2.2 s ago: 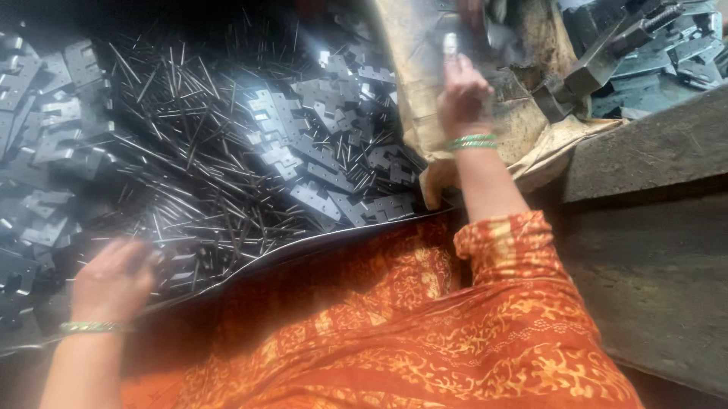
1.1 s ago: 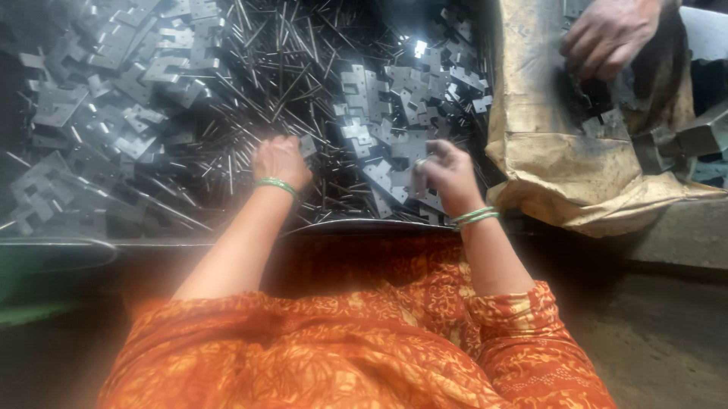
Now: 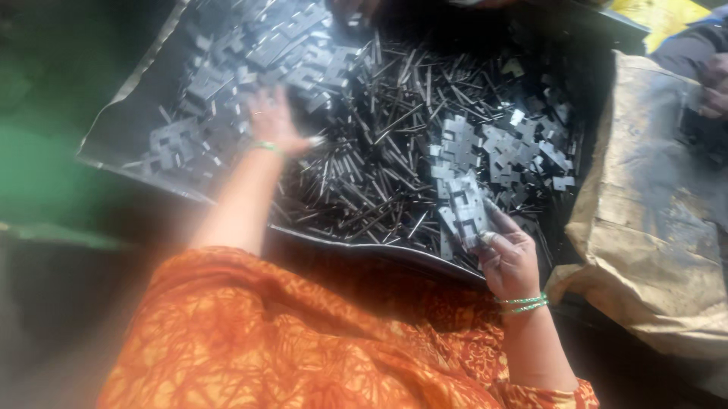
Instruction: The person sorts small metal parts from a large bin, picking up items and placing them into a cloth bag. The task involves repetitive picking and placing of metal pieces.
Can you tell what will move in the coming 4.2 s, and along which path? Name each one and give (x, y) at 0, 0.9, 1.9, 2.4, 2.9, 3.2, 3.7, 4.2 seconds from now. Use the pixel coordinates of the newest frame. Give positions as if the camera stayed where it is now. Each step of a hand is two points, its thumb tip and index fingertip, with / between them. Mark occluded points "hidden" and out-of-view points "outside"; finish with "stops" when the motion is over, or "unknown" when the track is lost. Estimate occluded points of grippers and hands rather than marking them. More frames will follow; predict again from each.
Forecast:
notched steel hinge leaf: (455, 212) (679, 212) hidden hidden hidden hidden hidden hidden
notched steel hinge leaf: (473, 207) (697, 222) hidden hidden hidden hidden hidden hidden
notched steel hinge leaf: hidden (352, 204) (373, 167) (386, 233) (603, 198) (665, 224) (656, 223) (656, 223)
notched steel hinge leaf: hidden hidden (458, 204) (402, 243) (625, 198) (691, 237) (673, 228) (673, 228)
notched steel hinge leaf: hidden hidden hidden hidden hidden (299, 194) (305, 110) (395, 200)
notched steel hinge leaf: hidden hidden hidden hidden hidden hidden (427, 178) (438, 202)
left hand: (316, 144)/(275, 84) (322, 210)/(329, 197) (372, 176)/(374, 163) (382, 205)/(407, 211) (289, 200)/(299, 171) (299, 199)/(303, 185) (334, 143)/(343, 112) (379, 207)/(383, 197)
right hand: (485, 234)/(483, 202) (654, 208)/(670, 187) (469, 199)/(464, 192) (427, 271)/(408, 260) (601, 214)/(611, 201) (657, 221)/(676, 195) (427, 201)/(423, 186) (429, 220)/(443, 185)

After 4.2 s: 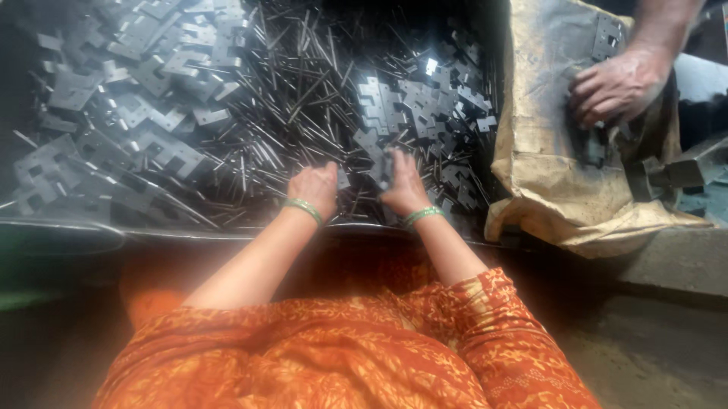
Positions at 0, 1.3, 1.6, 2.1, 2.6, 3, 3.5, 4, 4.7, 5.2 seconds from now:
notched steel hinge leaf: (340, 178) (401, 191) (420, 171) (413, 157) (404, 179) (405, 190) (355, 185) (323, 188) (288, 164) hidden
notched steel hinge leaf: (384, 170) (422, 189) (436, 169) (430, 156) (421, 171) (420, 186) (387, 175) (375, 184) (357, 126) outside
notched steel hinge leaf: hidden hidden (201, 155) (373, 163) (347, 163) stops
left hand: (325, 190)/(327, 178) (256, 180)/(233, 177) (221, 178)/(208, 163) (362, 169)/(375, 151) (401, 193)/(397, 164) (386, 229)/(394, 192) (355, 186)/(366, 179) (342, 176)/(351, 167) (281, 173)/(288, 148) (336, 172)/(335, 164)
right hand: (380, 191)/(385, 151) (424, 174)/(405, 154) (443, 170)/(426, 148) (431, 176)/(436, 142) (423, 175)/(429, 145) (431, 191)/(427, 161) (398, 191)/(405, 148) (391, 192)/(387, 163) (379, 135)/(372, 116) outside

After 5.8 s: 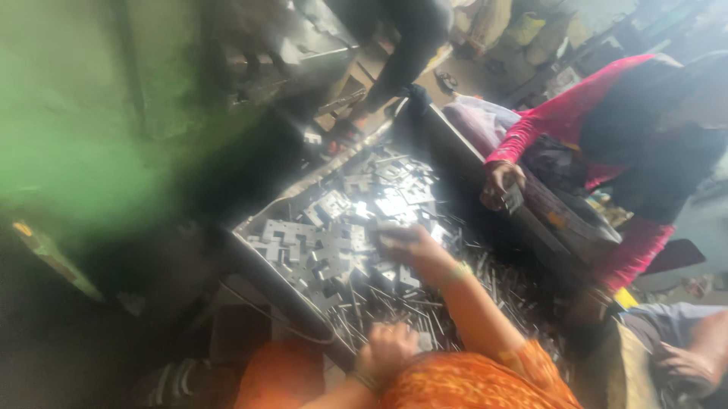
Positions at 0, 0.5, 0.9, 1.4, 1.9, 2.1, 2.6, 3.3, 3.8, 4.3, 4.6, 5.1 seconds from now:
notched steel hinge leaf: (426, 351) (426, 351) (426, 351) (426, 351) (426, 351) (433, 349) (452, 344) (442, 300) (451, 355) (630, 381) (648, 395) (658, 407)
notched steel hinge leaf: hidden hidden (355, 303) (352, 309) (468, 358) (591, 367) outside outside hidden hidden hidden hidden
notched steel hinge leaf: hidden hidden (477, 346) (490, 359) (501, 365) (608, 372) outside outside hidden hidden hidden hidden
notched steel hinge leaf: hidden hidden hidden hidden hidden hidden hidden (524, 344) (528, 366) (652, 378) (666, 398) outside
notched steel hinge leaf: hidden hidden hidden hidden hidden hidden hidden hidden hidden (472, 308) (472, 308) (447, 292)
left hand: (404, 348)/(406, 342) (351, 320)/(364, 306) (333, 308)/(347, 289) (357, 305)/(361, 290) (465, 369)/(461, 347) (447, 372)/(464, 343) (439, 339)/(442, 332) (420, 292)/(421, 291) (431, 336)/(440, 330) (365, 281)/(366, 263) (350, 274)/(355, 263) (377, 336)/(381, 316)
right hand: (383, 244)/(372, 229) (544, 406)/(536, 388) (471, 370)/(479, 348) (486, 368)/(481, 352) (489, 386)/(491, 363) (605, 392)/(605, 383) (535, 345)/(537, 339) (489, 348)/(492, 340) (485, 370)/(486, 339) (623, 395)/(626, 380) outside/(651, 396) (440, 309)/(450, 290)

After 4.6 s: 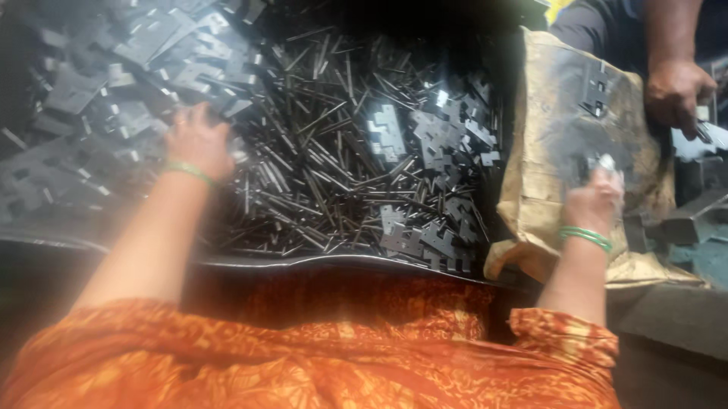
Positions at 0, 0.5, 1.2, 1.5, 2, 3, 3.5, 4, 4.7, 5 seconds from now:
notched steel hinge leaf: (580, 170) (579, 189) (579, 189) (579, 189) hidden hidden hidden hidden hidden hidden
notched steel hinge leaf: (597, 170) (595, 191) (595, 191) (595, 191) hidden hidden hidden hidden hidden hidden
notched steel hinge leaf: hidden (270, 222) (273, 151) (241, 182) (317, 217) (396, 227) (456, 226) (578, 193) hidden hidden
notched steel hinge leaf: (387, 133) (360, 126) (373, 207) (407, 223) (328, 216) (410, 223) (469, 231) (591, 201) hidden hidden
notched steel hinge leaf: hidden hidden hidden hidden hidden hidden hidden (255, 218) (264, 149) (325, 189)
notched steel hinge leaf: hidden hidden hidden hidden hidden hidden hidden hidden (398, 222) (421, 253)
left hand: (222, 151)/(225, 135) (251, 220)/(252, 195) (263, 153)/(261, 146) (256, 157)/(262, 147) (293, 193)/(339, 197) (254, 153)/(219, 83) (233, 171)/(222, 152) (237, 232)/(218, 197) (284, 160)/(267, 126) (315, 204)/(312, 175)
right hand: (587, 178)/(596, 162) (355, 150)/(362, 122) (398, 216)/(384, 205) (437, 227)/(425, 215) (336, 240)/(309, 213) (412, 224)/(409, 189) (484, 223)/(482, 195) (536, 196)/(536, 177) (430, 246)/(429, 227) (454, 243)/(459, 227)

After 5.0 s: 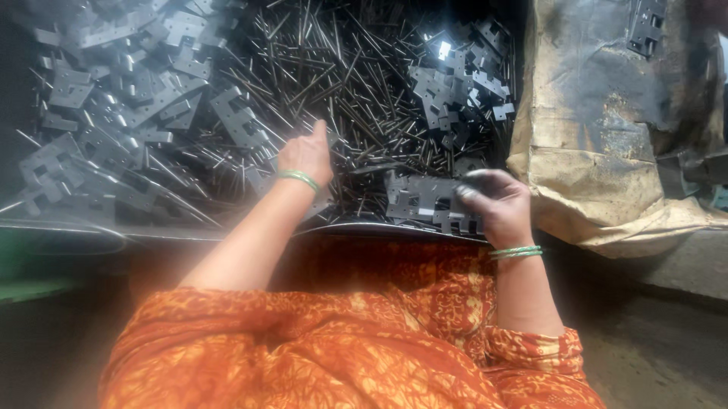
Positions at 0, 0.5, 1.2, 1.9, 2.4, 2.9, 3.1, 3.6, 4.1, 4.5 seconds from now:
notched steel hinge leaf: (324, 142) (346, 190) (658, 121) (624, 135) (624, 135) hidden hidden hidden hidden hidden
notched steel hinge leaf: (427, 199) (364, 194) (672, 127) (644, 138) (644, 138) hidden hidden hidden hidden hidden
notched steel hinge leaf: hidden hidden (265, 164) (346, 161) (330, 183) (559, 115) (591, 116) stops
notched steel hinge leaf: hidden hidden hidden (429, 153) (401, 156) (586, 114) (613, 121) stops
notched steel hinge leaf: hidden hidden hidden hidden hidden (348, 204) (349, 198) (261, 132) (340, 206) (304, 155)
notched steel hinge leaf: hidden hidden hidden hidden hidden hidden hidden (417, 200) (420, 205) (461, 180)
left hand: (319, 164)/(314, 133) (327, 166)/(352, 165) (270, 173)/(260, 153) (332, 156)/(337, 150) (316, 155)/(332, 155) (320, 202)/(333, 182) (311, 199)/(321, 190) (261, 137)/(248, 125) (326, 194)/(335, 193) (334, 146)/(339, 134)
right hand: (464, 192)/(469, 174) (372, 215)/(370, 179) (639, 135)/(649, 113) (431, 167)/(425, 159) (393, 183)/(391, 152) (557, 140)/(568, 110) (591, 139)/(600, 104) (423, 206)/(420, 196) (429, 205)/(410, 185) (487, 167)/(460, 148)

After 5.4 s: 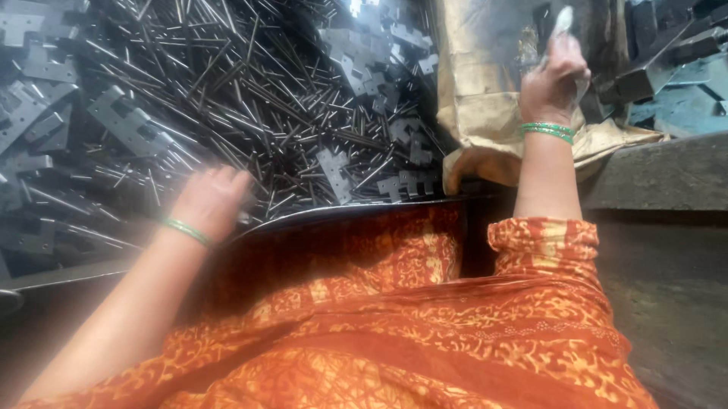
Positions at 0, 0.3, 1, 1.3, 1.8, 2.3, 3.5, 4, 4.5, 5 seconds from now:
notched steel hinge leaf: (553, 51) (518, 69) (518, 69) hidden hidden hidden hidden hidden hidden hidden
notched steel hinge leaf: (568, 51) (534, 65) (534, 65) hidden hidden hidden hidden hidden hidden hidden
notched steel hinge leaf: (245, 199) (250, 188) (255, 162) (211, 131) (214, 173) (348, 132) hidden hidden hidden hidden
notched steel hinge leaf: (336, 174) (336, 174) (371, 161) (400, 131) (363, 134) (364, 124) hidden hidden hidden hidden
notched steel hinge leaf: hidden hidden hidden hidden hidden hidden (102, 210) (196, 223) (196, 222) (185, 216)
bunch of steel hinge leaves: hidden hidden hidden hidden hidden hidden (390, 124) (411, 142) (407, 137) (362, 110)
left hand: (241, 208)/(242, 187) (256, 190)/(257, 178) (245, 171)/(239, 158) (241, 146)/(222, 141) (230, 147)/(232, 136) (243, 167)/(232, 150) (124, 196)/(116, 183) (201, 224)/(186, 203) (203, 223)/(189, 204) (194, 214)/(180, 202)
right hand: (545, 59)/(546, 38) (365, 139)/(365, 115) (374, 150)/(361, 129) (394, 119)/(390, 108) (358, 143)/(353, 103) (379, 140)/(374, 114) (389, 128)/(430, 117) (401, 128)/(425, 138) (407, 128)/(413, 128) (362, 114)/(368, 98)

